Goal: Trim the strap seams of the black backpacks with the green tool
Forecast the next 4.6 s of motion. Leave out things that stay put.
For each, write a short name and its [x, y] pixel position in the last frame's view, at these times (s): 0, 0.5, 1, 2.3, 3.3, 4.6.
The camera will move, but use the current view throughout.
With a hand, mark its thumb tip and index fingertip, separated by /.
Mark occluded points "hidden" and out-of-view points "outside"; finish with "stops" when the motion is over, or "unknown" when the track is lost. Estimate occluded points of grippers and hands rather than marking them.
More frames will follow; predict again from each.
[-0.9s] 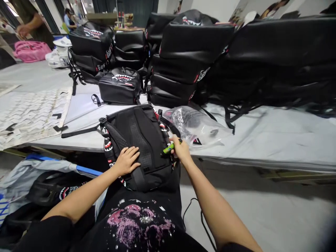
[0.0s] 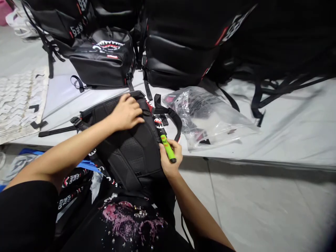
black shark-print backpack: [129, 140] [134, 137] [136, 136] [134, 142] [145, 193] [157, 176]
green trimming tool: [168, 148] [179, 133] [179, 136] [178, 131] [140, 169] [170, 157]
left hand: [208, 119]/[201, 112] [214, 134]/[210, 129] [214, 133]/[211, 131] [215, 133]/[211, 128] [191, 129]/[192, 125] [206, 137]/[219, 113]
right hand: [225, 142]/[229, 138] [227, 125]/[226, 130] [223, 126]/[223, 129] [221, 121]/[222, 129] [205, 145]/[199, 141] [215, 143]/[211, 138]

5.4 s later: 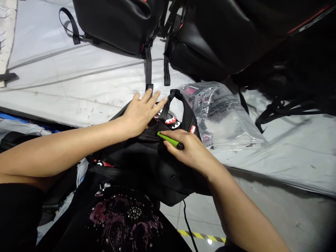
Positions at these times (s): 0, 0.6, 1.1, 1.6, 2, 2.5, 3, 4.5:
black shark-print backpack: [152, 155] [148, 160] [147, 163] [147, 164] [153, 168] [153, 177] [153, 174] [159, 167]
green trimming tool: [171, 141] [162, 140] [159, 141] [158, 144] [139, 145] [139, 149] [130, 146] [114, 141]
left hand: [211, 122]/[229, 96] [207, 121]/[225, 93] [207, 121]/[225, 93] [199, 130]/[224, 95] [196, 118]/[220, 95] [189, 121]/[202, 86] [189, 123]/[203, 86] [184, 120]/[198, 90]
right hand: [229, 139]/[222, 131] [221, 136]/[215, 130] [220, 136]/[213, 130] [219, 136]/[215, 130] [207, 135]/[201, 126] [209, 135]/[203, 127] [199, 130]/[194, 123] [197, 135]/[192, 126]

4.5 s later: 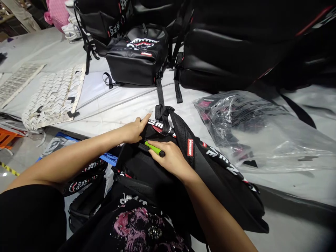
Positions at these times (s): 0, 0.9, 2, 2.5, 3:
black shark-print backpack: [181, 175] [180, 182] [177, 143] [175, 158] [171, 168]
green trimming tool: [155, 149] [158, 153] [208, 132] [245, 155] [273, 172]
right hand: [213, 148]/[209, 141] [212, 145]/[207, 139] [277, 158]/[271, 154] [306, 153]/[311, 152] outside

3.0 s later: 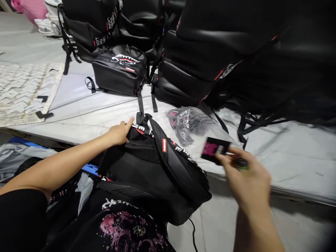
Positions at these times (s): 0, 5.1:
black shark-print backpack: [152, 172] outside
green trimming tool: [240, 164] [141, 190]
right hand: [279, 152]/[280, 148] [203, 168]/[202, 157]

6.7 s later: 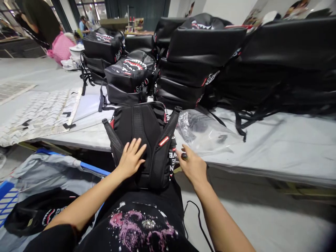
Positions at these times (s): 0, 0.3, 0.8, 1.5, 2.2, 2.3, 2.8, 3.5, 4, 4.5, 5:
black shark-print backpack: [142, 146] [144, 135] [157, 137] [167, 127] [169, 128] [168, 129] [167, 130] [166, 132] [162, 134] [157, 141] [155, 160]
green trimming tool: [184, 156] [153, 151] [177, 140] [195, 137] [197, 133] [197, 134] [195, 133] [193, 132] [189, 133] [184, 134] [190, 151]
left hand: [204, 157]/[207, 144] [204, 133]/[208, 130] [226, 121]/[221, 117] [227, 133]/[223, 128] [226, 137]/[223, 134] [226, 137]/[223, 134] [226, 137]/[222, 135] [225, 137]/[222, 134] [224, 137]/[222, 133] [220, 135]/[220, 127] [225, 139]/[216, 131]
right hand: [240, 151]/[242, 145] [208, 153]/[204, 143] [228, 149]/[228, 139] [235, 141]/[237, 136] [233, 131]/[233, 135] [232, 131]/[233, 135] [231, 131]/[232, 135] [230, 132]/[231, 135] [230, 132]/[230, 134] [230, 133]/[230, 132] [232, 140]/[229, 129]

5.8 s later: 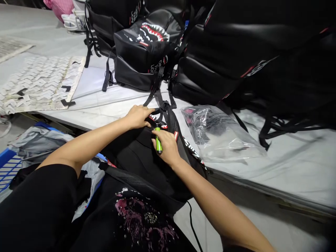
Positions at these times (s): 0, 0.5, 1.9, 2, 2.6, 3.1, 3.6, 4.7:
black shark-print backpack: [152, 160] [162, 159] [168, 154] [168, 154] [169, 153] [169, 153] [169, 154] [165, 164]
green trimming tool: [158, 140] [171, 152] [177, 139] [179, 142] [180, 143] [180, 143] [180, 144] [160, 147]
left hand: [214, 123]/[218, 109] [216, 135]/[229, 111] [218, 128]/[226, 111] [218, 129]/[226, 111] [219, 124]/[226, 111] [219, 121]/[226, 112] [219, 121]/[225, 112] [199, 133]/[215, 106]
right hand: [219, 138]/[216, 131] [221, 148]/[220, 141] [221, 137]/[219, 135] [223, 139]/[219, 136] [222, 139]/[218, 135] [222, 138]/[215, 135] [223, 138]/[217, 136] [206, 139]/[203, 135]

